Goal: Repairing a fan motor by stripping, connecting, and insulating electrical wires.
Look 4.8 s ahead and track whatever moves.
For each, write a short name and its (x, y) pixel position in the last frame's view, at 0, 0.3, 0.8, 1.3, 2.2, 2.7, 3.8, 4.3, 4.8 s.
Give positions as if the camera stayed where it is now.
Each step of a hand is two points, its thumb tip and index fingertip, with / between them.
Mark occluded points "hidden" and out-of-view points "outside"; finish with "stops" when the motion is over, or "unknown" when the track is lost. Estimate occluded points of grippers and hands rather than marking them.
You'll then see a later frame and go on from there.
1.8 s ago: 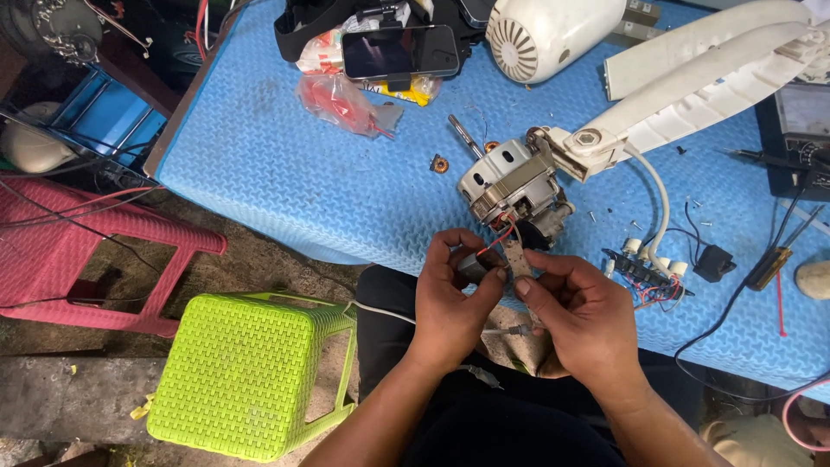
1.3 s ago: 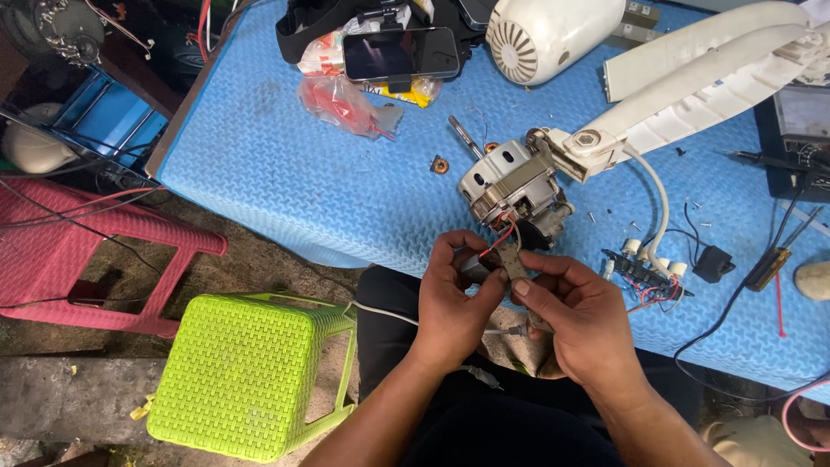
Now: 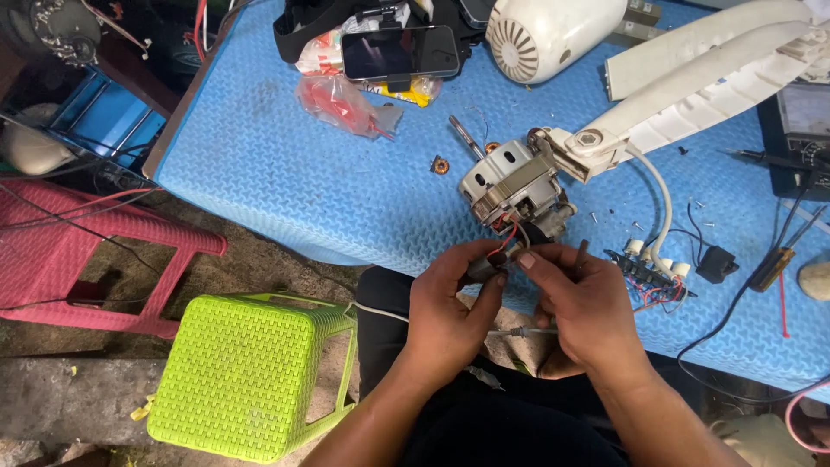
flat metal cutter blade: (580, 257) (569, 260) (570, 272) (535, 267) (527, 261) (521, 259) (516, 254) (518, 257) (571, 266)
right hand: (526, 258)/(523, 258) (520, 253)/(507, 256) (531, 274)/(520, 257) (536, 292)/(537, 264) (532, 284)/(536, 251) (534, 279)/(531, 251) (526, 276)/(524, 248) (528, 277)/(526, 249) (566, 285)/(566, 262)

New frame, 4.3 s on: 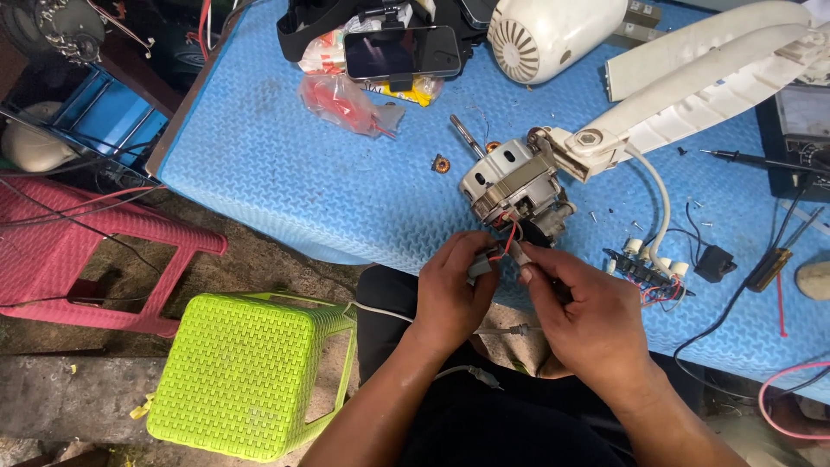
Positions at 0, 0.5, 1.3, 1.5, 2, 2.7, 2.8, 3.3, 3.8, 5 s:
small grey box capacitor with wires: (481, 267) (497, 271) (505, 271) (506, 272) (516, 269) (521, 270) stops
flat metal cutter blade: (520, 256) (573, 265) (552, 247) (550, 243) (552, 238) (553, 238) (553, 237) (561, 231) hidden hidden
left hand: (495, 262)/(493, 240) (510, 279)/(513, 246) (508, 277)/(502, 243) (500, 260)/(503, 252) (517, 247)/(518, 224) (524, 243)/(528, 228) (525, 243)/(532, 231) (528, 239)/(539, 226) (523, 247)/(530, 232) (526, 239)/(529, 228)
right hand: (530, 275)/(528, 248) (568, 284)/(568, 261) (543, 264)/(531, 243) (535, 257)/(534, 240) (535, 240)/(539, 224) (537, 240)/(541, 223) (540, 238)/(541, 221) (547, 232)/(548, 216) stops

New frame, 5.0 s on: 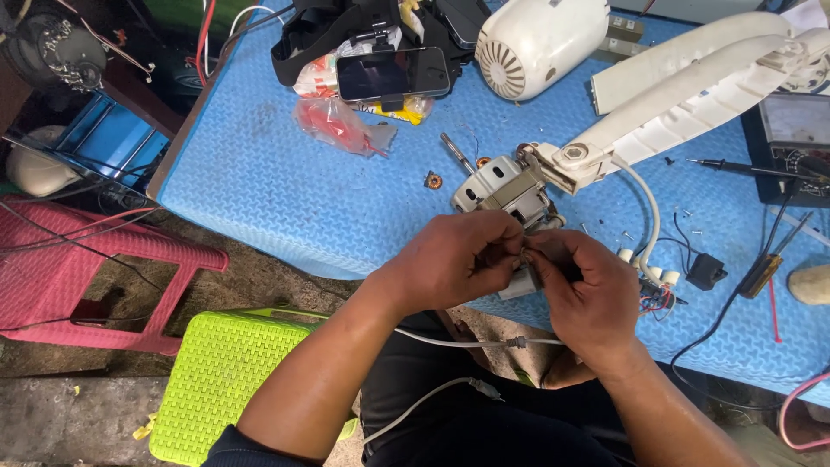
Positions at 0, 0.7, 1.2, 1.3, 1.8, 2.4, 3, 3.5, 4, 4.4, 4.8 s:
small grey box capacitor with wires: (519, 284) (502, 267) (508, 275) (508, 275) (491, 282) (482, 275) (493, 267) (497, 271) (493, 268) (496, 276) (497, 269)
flat metal cutter blade: hidden (549, 266) (605, 260) (612, 266) (586, 297) (557, 285) (548, 271) (560, 284) (556, 268) (577, 260) (543, 258)
left hand: (517, 254)/(520, 243) (499, 264)/(502, 259) (519, 302)/(490, 258) (524, 308)/(498, 260) (514, 297)/(481, 248) (499, 299)/(467, 252) (507, 294)/(473, 255) (510, 292)/(497, 255) (507, 284)/(499, 247) (508, 294)/(505, 261) (505, 285)/(505, 255)
right hand: (536, 247)/(537, 233) (562, 249)/(560, 232) (573, 255)/(579, 245) (572, 272)/(584, 249) (548, 293)/(543, 263) (523, 280)/(514, 262) (521, 263)/(525, 254) (530, 268)/(532, 256) (526, 261)/(527, 246) (589, 274)/(559, 245) (556, 278)/(552, 248)

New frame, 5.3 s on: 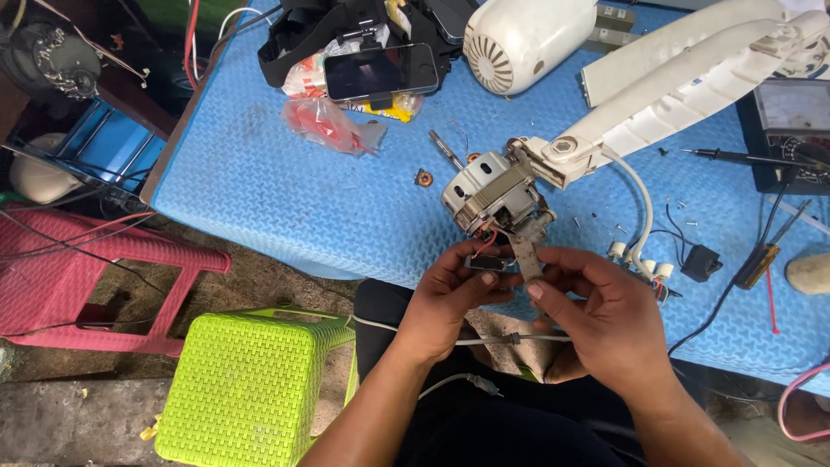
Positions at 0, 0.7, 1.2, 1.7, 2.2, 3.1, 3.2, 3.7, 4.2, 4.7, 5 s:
flat metal cutter blade: (527, 258) (513, 255) (513, 255) (514, 258) (512, 258) stops
right hand: (537, 290)/(536, 256) (524, 288)/(531, 259) (522, 286)/(529, 259) (518, 288)/(529, 262) (517, 288)/(523, 260) (516, 293)/(522, 267) (517, 289)/(522, 263) (515, 296)/(523, 267) (513, 289)/(522, 262) stops

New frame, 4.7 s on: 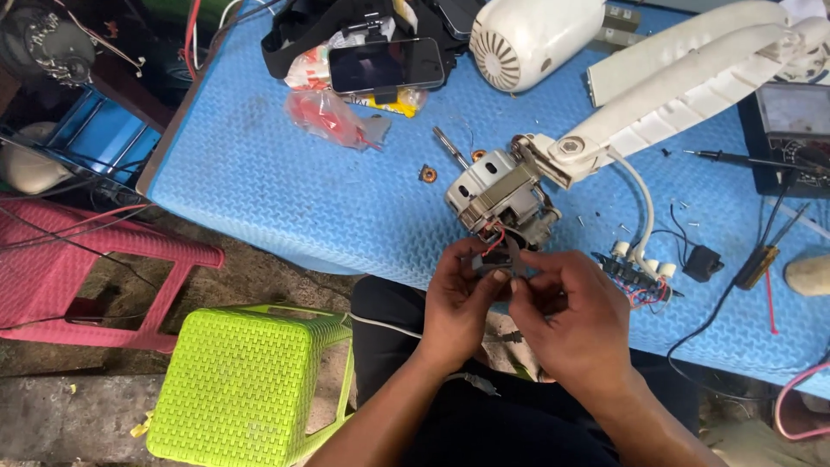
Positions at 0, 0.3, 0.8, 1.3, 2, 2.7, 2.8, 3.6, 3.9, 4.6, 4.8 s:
small grey box capacitor with wires: (493, 261) (492, 261) (494, 264) (492, 262) (493, 268) (490, 257) (496, 259) (511, 246) (502, 245) stops
flat metal cutter blade: (516, 259) (516, 260) (518, 267) (545, 274) (560, 279) (565, 265) (567, 262) (584, 239) (549, 236) (550, 226) (594, 243)
left hand: (501, 274)/(490, 251) (502, 272)/(491, 248) (502, 273)/(492, 253) (502, 277)/(492, 253) (505, 290)/(493, 254) (493, 275)/(496, 246) (502, 278)/(498, 248) (523, 269)/(508, 225) (509, 263)/(502, 221) (508, 258)/(509, 234) (510, 262)/(515, 242)
right hand: (519, 285)/(531, 261) (519, 288)/(530, 262) (520, 296)/(531, 269) (553, 312)/(562, 254) (536, 270)/(523, 254) (546, 267)/(542, 244) (593, 263)/(556, 242) (594, 259)/(589, 234) (551, 250)/(548, 227) (547, 230)/(542, 225) (582, 261)/(577, 228)

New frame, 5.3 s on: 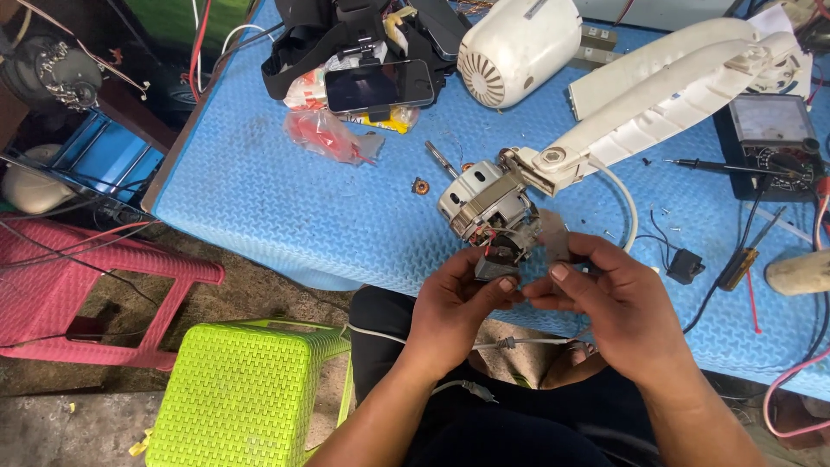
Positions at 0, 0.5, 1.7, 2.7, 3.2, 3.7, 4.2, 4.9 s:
small grey box capacitor with wires: (495, 266) (497, 265) (498, 267) (499, 269) (497, 277) (485, 275) (486, 283) (470, 282)
flat metal cutter blade: (554, 243) (532, 251) (526, 249) (522, 247) (520, 245) (579, 233) (591, 238) (530, 289)
left hand: (506, 284)/(506, 252) (509, 283)/(512, 256) (510, 286)/(507, 264) (513, 284)/(503, 259) (508, 291)/(496, 258) (499, 290)/(494, 262) (497, 298)/(499, 282) (463, 285)/(473, 272)
right hand: (558, 270)/(544, 244) (536, 280)/(543, 230) (528, 280)/(533, 230) (525, 281)/(533, 230) (524, 279)/(531, 226) (582, 277)/(577, 248) (577, 280)/(563, 269) (509, 279)/(498, 262)

